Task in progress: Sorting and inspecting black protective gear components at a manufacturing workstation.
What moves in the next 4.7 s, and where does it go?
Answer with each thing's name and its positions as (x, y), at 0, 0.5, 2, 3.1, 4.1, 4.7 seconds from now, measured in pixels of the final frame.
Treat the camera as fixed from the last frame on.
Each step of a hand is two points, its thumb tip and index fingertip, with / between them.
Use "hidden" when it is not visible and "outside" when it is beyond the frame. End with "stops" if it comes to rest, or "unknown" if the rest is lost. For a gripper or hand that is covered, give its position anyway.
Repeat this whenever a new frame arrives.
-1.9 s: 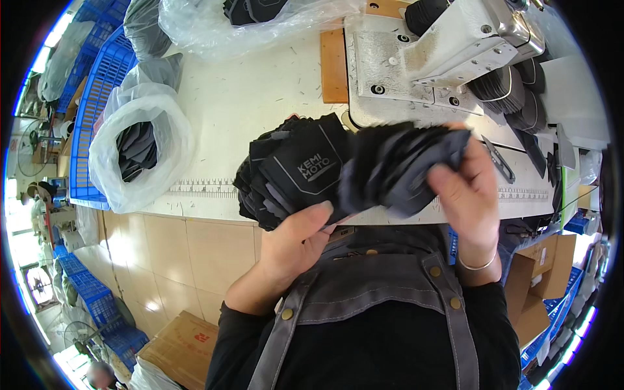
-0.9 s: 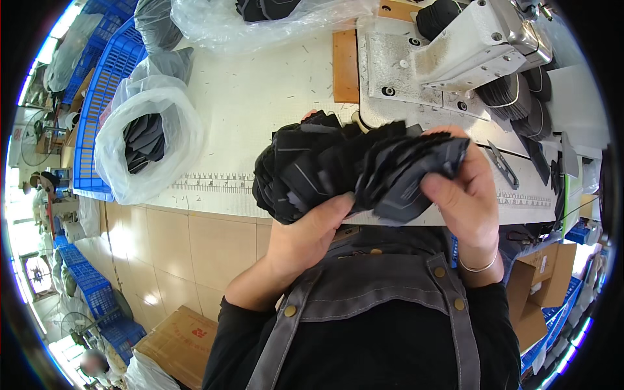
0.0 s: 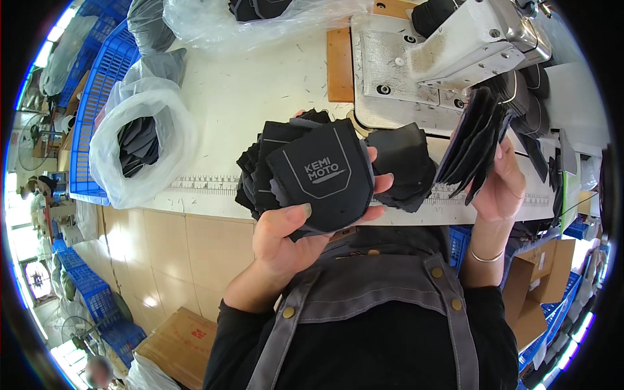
stack of black KEMI MOTO pads: (312, 175) (294, 174) (318, 172) (311, 169) stops
stack of black KEMI MOTO pads: (474, 142) (403, 190) (422, 191) (449, 136) (452, 148) (454, 145)
left hand: (301, 206)/(336, 132) (337, 214)/(316, 145) (352, 204)/(315, 127) (334, 199)/(326, 128) (319, 202)/(332, 137) unknown
right hand: (505, 150)/(477, 111) (429, 203)/(414, 150) (462, 195)/(423, 147) (488, 142)/(465, 112) (487, 155)/(462, 125) (490, 150)/(461, 122)

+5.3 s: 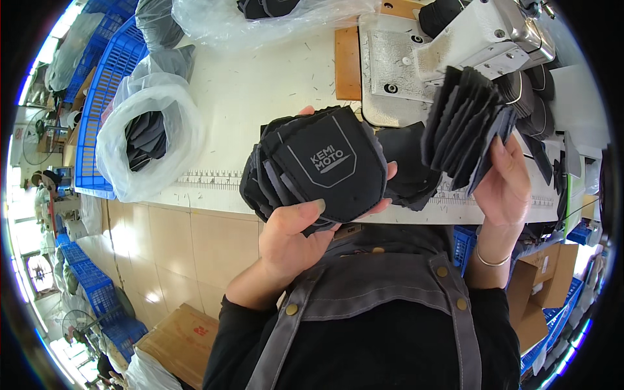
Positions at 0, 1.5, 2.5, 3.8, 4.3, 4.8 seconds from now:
left hand: (322, 212)/(311, 110) (314, 188)/(309, 113) (325, 195)/(313, 115) unknown
right hand: (503, 140)/(477, 112) (509, 150)/(481, 116) (511, 156)/(482, 114) (510, 148)/(484, 115) stops

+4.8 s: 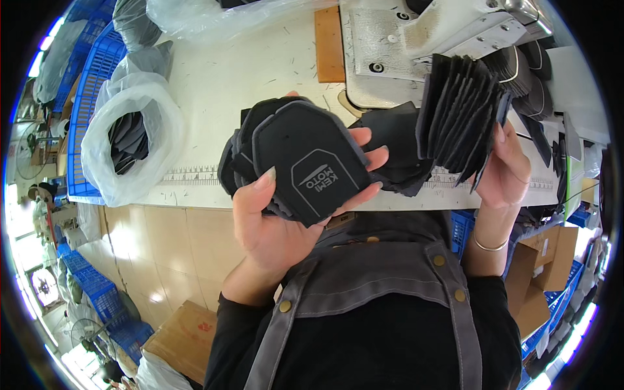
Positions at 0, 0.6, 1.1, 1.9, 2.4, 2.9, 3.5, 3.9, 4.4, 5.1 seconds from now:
stack of black KEMI MOTO pads: (298, 160) (299, 159) (279, 153) (301, 159) (296, 157) (309, 167) (309, 165) (309, 165) (314, 162) (304, 160)
stack of black KEMI MOTO pads: (461, 117) (435, 139) (407, 162) (476, 119) (432, 169) (445, 127) (468, 122) (465, 128) (456, 146) (466, 122)
left hand: (261, 165)/(294, 100) (266, 164)/(294, 100) (313, 177)/(319, 129) (287, 184)/(335, 119) (318, 190)/(335, 137) (289, 183)/(343, 128) (287, 174)/(323, 113) (286, 173)/(354, 125) (298, 179)/(348, 130) (275, 169)/(338, 124)

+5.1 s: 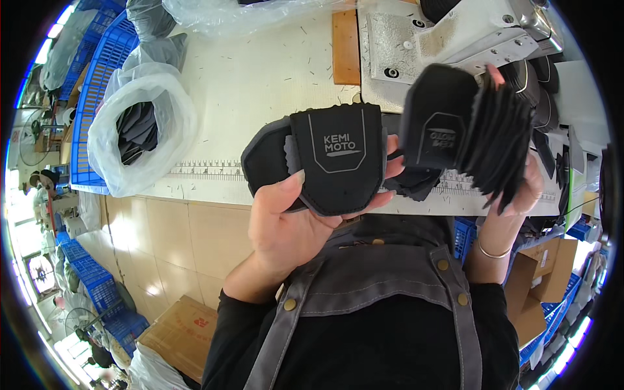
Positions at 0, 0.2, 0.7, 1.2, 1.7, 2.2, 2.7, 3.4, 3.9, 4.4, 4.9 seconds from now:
stack of black KEMI MOTO pads: (322, 159) (326, 159) (328, 159) (310, 168) (327, 163) (318, 161) (313, 152) hidden hidden hidden hidden
stack of black KEMI MOTO pads: (478, 132) (499, 131) (493, 137) (424, 163) (450, 140) (489, 128) (463, 137) outside outside outside outside
large clear plastic bag of black pads: (255, 14) (255, 14) (255, 14) (255, 14) (255, 14) (255, 14) (255, 14) (255, 14) outside outside outside
left hand: (294, 165)/(355, 125) (295, 168)/(358, 123) (311, 172)/(362, 123) (341, 196)/(346, 145) (272, 156)/(355, 115) (248, 160)/(352, 108) (266, 156)/(350, 101) (237, 75)/(228, 39) (221, 6)/(204, 28) (212, 24)/(199, 22) outside
right hand: (531, 163)/(501, 101) (540, 163)/(532, 141) (540, 166)/(526, 148) (463, 187)/(435, 86) (498, 162)/(455, 86) (531, 154)/(511, 122) (523, 167)/(473, 97) outside (245, 9)/outside (236, 1)/outside (256, 38)/(231, 4)

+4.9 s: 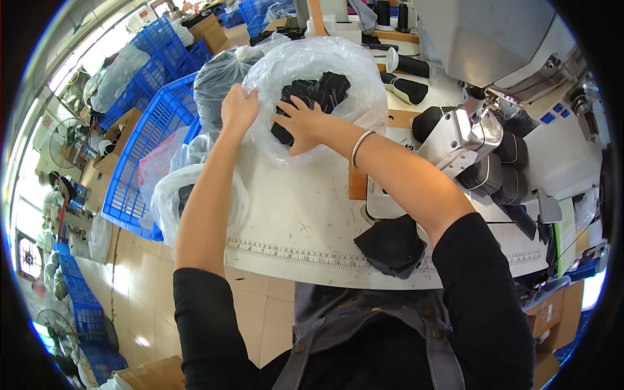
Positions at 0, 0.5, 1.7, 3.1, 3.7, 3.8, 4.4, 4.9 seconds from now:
stack of black KEMI MOTO pads: (293, 115) (295, 109) (302, 105) stops
large clear plastic bag of black pads: (314, 99) (295, 96) (307, 96) (307, 99) (309, 104) stops
small loose pile of black fabric pieces: (391, 246) (391, 246) (391, 246) (391, 246) (396, 243) (396, 243) (397, 248) (366, 239)
thick bundle of dark cut fabric pieces: (481, 175) (481, 175) (481, 175) (481, 175) (481, 175) (481, 175) (481, 170) (487, 193)
white elastic band: (486, 179) (486, 179) (486, 179) (486, 179) (486, 179) (486, 179) (484, 176) (495, 207)
left hand: (258, 94)/(245, 94) (225, 73)/(224, 78) (289, 143)/(285, 140) (302, 110)/(283, 93) (398, 279)/(402, 212) (397, 275)/(404, 219) (401, 265)/(414, 233) (373, 267)/(393, 227)
right hand: (293, 152)/(276, 117) (282, 131)/(284, 100) (297, 111)/(281, 82) (315, 109)/(319, 92) (429, 266)/(431, 250) (422, 272)/(424, 254) (479, 188)/(490, 152) (483, 204)/(494, 170)

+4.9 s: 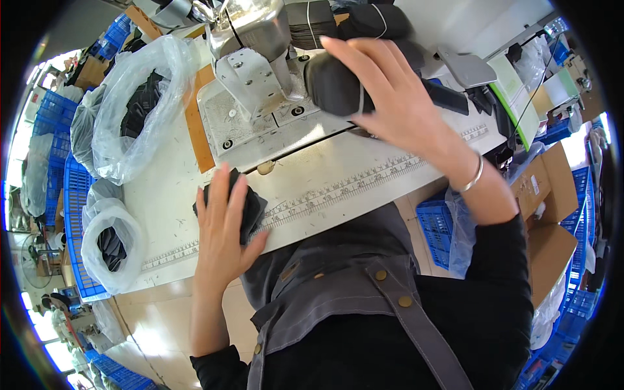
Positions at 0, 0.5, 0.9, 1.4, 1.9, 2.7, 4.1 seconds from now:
thick bundle of dark cut fabric pieces: (343, 84) (311, 191) (325, 188) (320, 207) (306, 327) (342, 184) (344, 185)
white elastic band: (361, 96) (303, 198) (315, 211) (301, 252) (323, 343) (465, 113) (477, 153)
metal thread snips: (385, 135) (385, 135) (418, 124) (437, 132) stops
left hand: (261, 229)/(248, 180) (318, 224)/(287, 157) (320, 218)/(311, 148) (328, 226)/(293, 167) (289, 316)/(309, 265) (350, 203)/(322, 129) (361, 204)/(325, 113)
right hand: (356, 100)/(330, 51) (368, 202)/(347, 161) (428, 139)/(425, 130) (366, 209)/(362, 189) (360, 285)/(357, 299) (468, 102)/(466, 95) (331, 202)/(335, 110)

